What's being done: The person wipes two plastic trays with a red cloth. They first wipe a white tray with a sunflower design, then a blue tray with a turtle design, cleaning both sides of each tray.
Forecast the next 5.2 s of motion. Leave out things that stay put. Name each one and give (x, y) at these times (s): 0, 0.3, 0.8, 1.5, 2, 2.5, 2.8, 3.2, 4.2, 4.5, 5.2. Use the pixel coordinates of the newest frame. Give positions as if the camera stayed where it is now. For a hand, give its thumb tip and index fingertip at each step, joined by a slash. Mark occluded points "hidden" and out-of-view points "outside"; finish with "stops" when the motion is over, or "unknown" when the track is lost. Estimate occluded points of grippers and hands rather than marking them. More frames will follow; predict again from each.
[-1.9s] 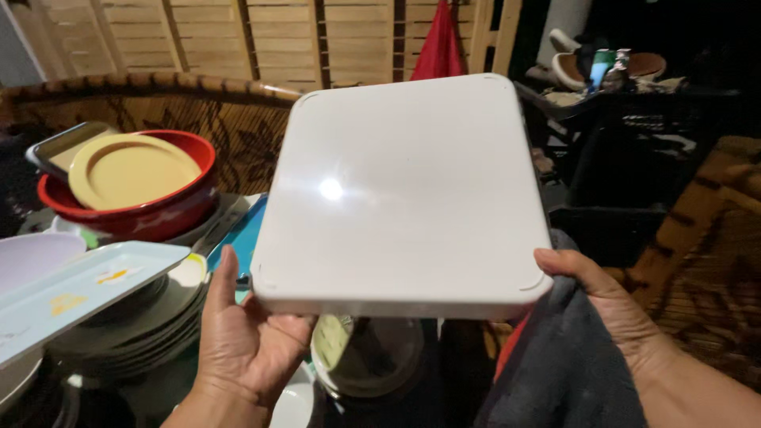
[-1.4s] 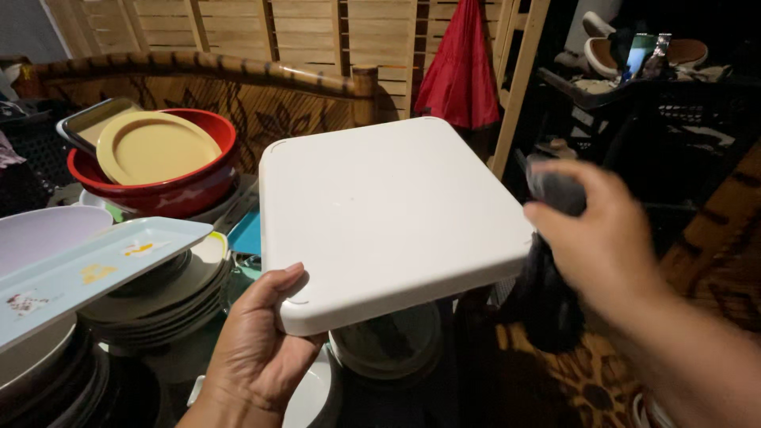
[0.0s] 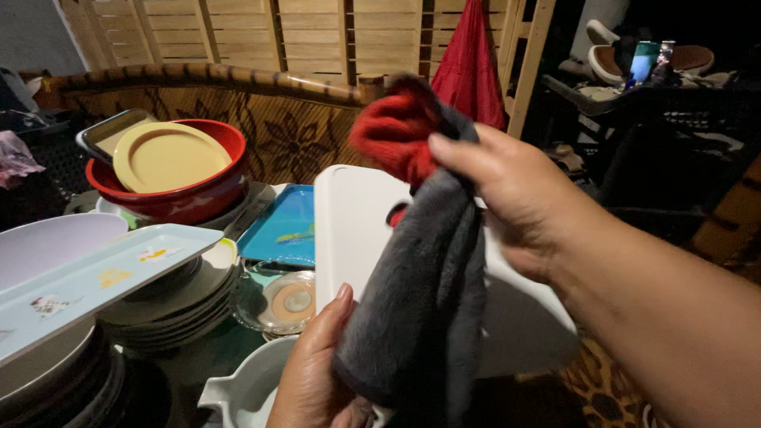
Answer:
blue turtle tray with white underside: (398, 267) (432, 268) (422, 263) (457, 285) (433, 291) (440, 297) (426, 303) (400, 266) (377, 279) (375, 264) (389, 235)
red and dark grey cloth: (416, 250) (438, 286) (451, 286) (428, 293) (528, 306) (568, 341) (567, 340) (537, 287) (503, 272) (495, 256) (561, 247)
left hand: (338, 290)/(351, 292) (333, 274)/(368, 268) (356, 274)/(371, 255) (386, 320)/(402, 294) (379, 328)/(400, 298) (353, 333)/(364, 301) (310, 307)/(336, 303) (331, 245)/(332, 243) (342, 264)/(346, 254) (304, 236)/(312, 235) (291, 238)/(325, 242)
right hand: (446, 160)/(453, 145) (396, 273)/(434, 209) (458, 279)/(424, 220) (383, 253)/(365, 228) (522, 195)/(514, 195) (561, 254)/(553, 260) (576, 232)/(565, 244) (554, 177)/(542, 190) (470, 154)/(481, 134) (467, 231)/(488, 207) (573, 169)/(553, 164)

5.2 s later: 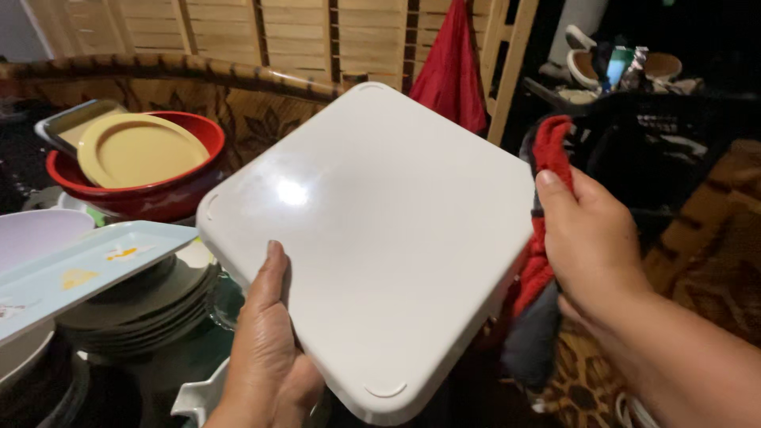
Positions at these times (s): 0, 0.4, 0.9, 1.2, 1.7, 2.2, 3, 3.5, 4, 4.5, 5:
blue turtle tray with white underside: (371, 238) (385, 221) (428, 150) (384, 195) (359, 266) (389, 286) (383, 261) (414, 268) (442, 291) (369, 266) (358, 223)
red and dark grey cloth: (537, 250) (475, 323) (509, 276) (466, 261) (496, 342) (469, 290) (473, 271) (464, 343) (442, 251) (479, 273) (322, 365)
left hand: (271, 240)/(307, 244) (294, 246)/(326, 260) (347, 260)/(355, 281) (283, 207)/(362, 238) (306, 293)/(347, 267) (325, 311)/(362, 296) (291, 282)/(329, 264) (310, 298)/(366, 282) (342, 340)/(359, 352) (297, 317)/(319, 301) (286, 284)/(313, 275)
right hand: (549, 174)/(530, 169) (454, 265)/(452, 260) (475, 222)/(476, 202) (478, 288)/(453, 237) (500, 310)/(471, 293) (420, 215)/(423, 204) (452, 316)/(433, 300) (413, 397)/(349, 382) (388, 227)/(387, 187) (435, 282)/(456, 242) (346, 399)/(332, 343)

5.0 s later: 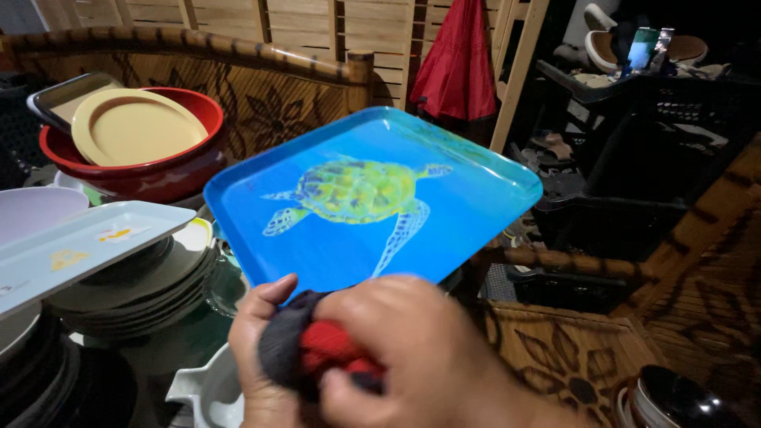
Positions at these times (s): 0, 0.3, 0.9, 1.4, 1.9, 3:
blue turtle tray with white underside: (363, 202) (354, 212) (351, 197) (343, 220) (329, 242) outside
red and dark grey cloth: (321, 347) (503, 268) (483, 342) (499, 370) (551, 382) outside
left hand: (287, 262)/(314, 255) (266, 274)/(295, 245) (278, 268)/(304, 226) (243, 319)/(288, 260) (186, 333)/(254, 285) outside
right hand: (345, 382)/(332, 325) (493, 237)/(498, 208) (524, 223)/(498, 231) (521, 252)/(507, 259) (542, 268)/(529, 265) outside

